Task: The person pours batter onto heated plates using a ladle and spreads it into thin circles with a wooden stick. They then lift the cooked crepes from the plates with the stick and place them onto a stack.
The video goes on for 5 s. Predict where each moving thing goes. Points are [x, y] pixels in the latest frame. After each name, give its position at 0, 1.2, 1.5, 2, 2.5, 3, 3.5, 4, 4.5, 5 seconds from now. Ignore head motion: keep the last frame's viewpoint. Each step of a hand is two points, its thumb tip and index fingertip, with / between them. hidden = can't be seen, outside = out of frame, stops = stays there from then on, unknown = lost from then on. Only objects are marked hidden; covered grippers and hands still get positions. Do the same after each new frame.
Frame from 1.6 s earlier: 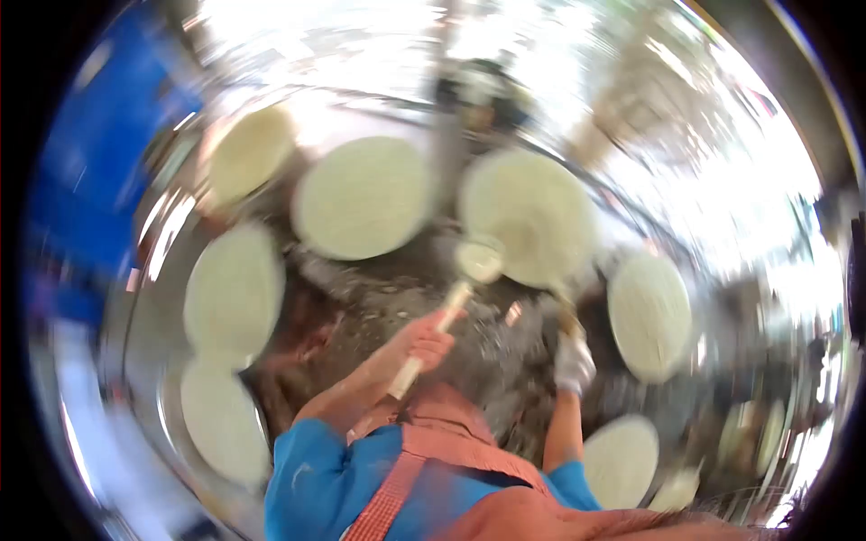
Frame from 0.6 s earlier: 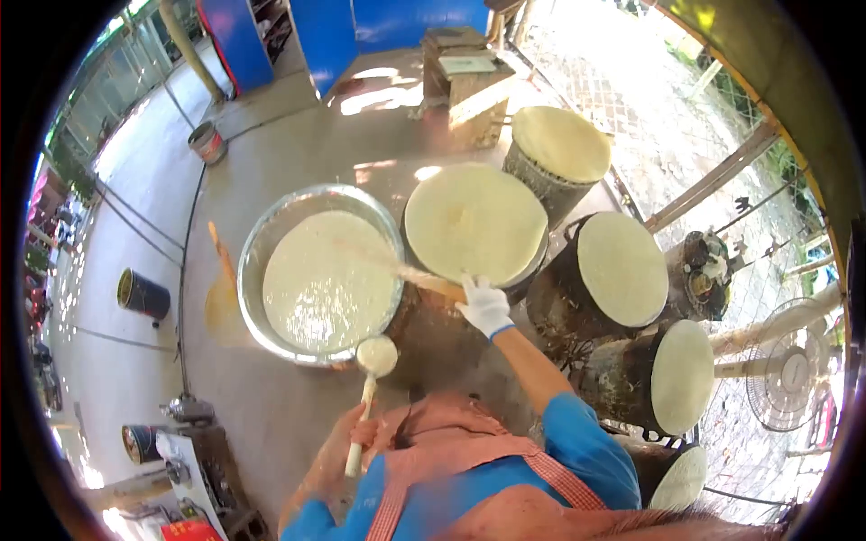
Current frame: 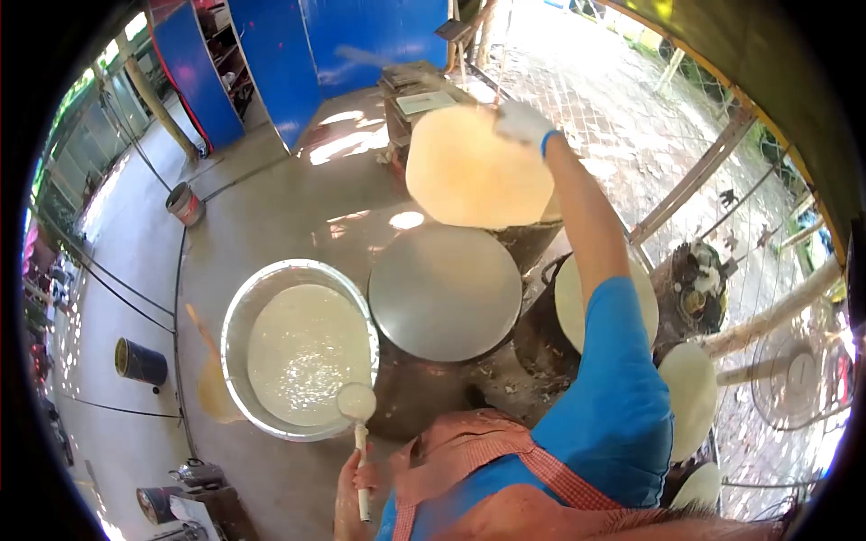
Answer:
metal ladle with pale handle: [360, 440] [308, 405] [285, 398] [182, 375] [193, 384] [224, 368] [404, 344] [429, 259] [388, 268] [348, 348]
flat wooden spreading stick: [426, 84] [420, 230] [319, 367] [292, 363] [274, 366] [321, 379] [495, 379] [501, 307] [459, 277] [496, 287]
thin round cooked crepe: [478, 168] [528, 176] stops
left hand: [357, 452]/[367, 447] [312, 423]/[320, 406] [289, 393]/[295, 389] [181, 376]/[186, 379] [189, 382]/[193, 391] [222, 374]/[221, 391] [398, 346]/[416, 348] [418, 281]/[421, 258] [381, 298]/[376, 266] [339, 381]/[336, 350]
right hand: [502, 127]/[503, 128] [452, 243]/[456, 241] [350, 355]/[360, 345] [315, 383]/[320, 372] [318, 393]/[335, 393] [368, 423]/[384, 414] [541, 439]/[552, 437] [522, 360]/[527, 347] [468, 318]/[469, 310] [501, 328]/[499, 322]

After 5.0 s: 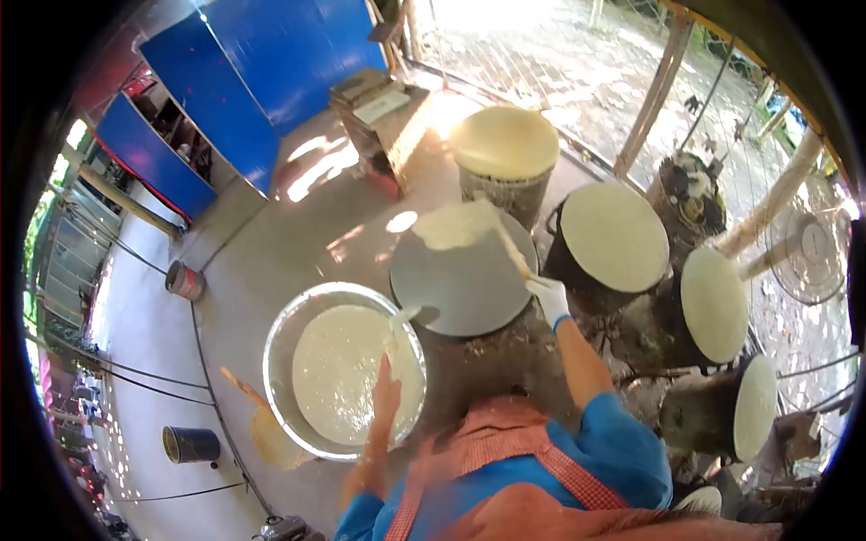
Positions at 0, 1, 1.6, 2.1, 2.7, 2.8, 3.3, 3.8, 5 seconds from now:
metal ladle with pale handle: [392, 349] [403, 388] [396, 416] [397, 427] [379, 440] [378, 447] [357, 471] [371, 480] [412, 432]
flat wooden spreading stick: [510, 248] [500, 263] [478, 256] [471, 277] [552, 307] [562, 309] [506, 346] [495, 325] [514, 226]
left hand: [394, 383]/[382, 355] [429, 406]/[399, 387] [417, 443]/[391, 427] [425, 455]/[395, 441] [407, 466]/[383, 451] [397, 466]/[377, 449] [360, 490]/[362, 468] [374, 495]/[379, 510] [422, 456]/[421, 471]
right hand: [527, 283]/[524, 279] [531, 262]/[524, 268] [504, 253]/[494, 256] [520, 263]/[510, 266] [613, 302]/[607, 302] [620, 337]/[611, 334] [526, 388]/[531, 378] [502, 353]/[504, 348] [527, 252]/[527, 246]

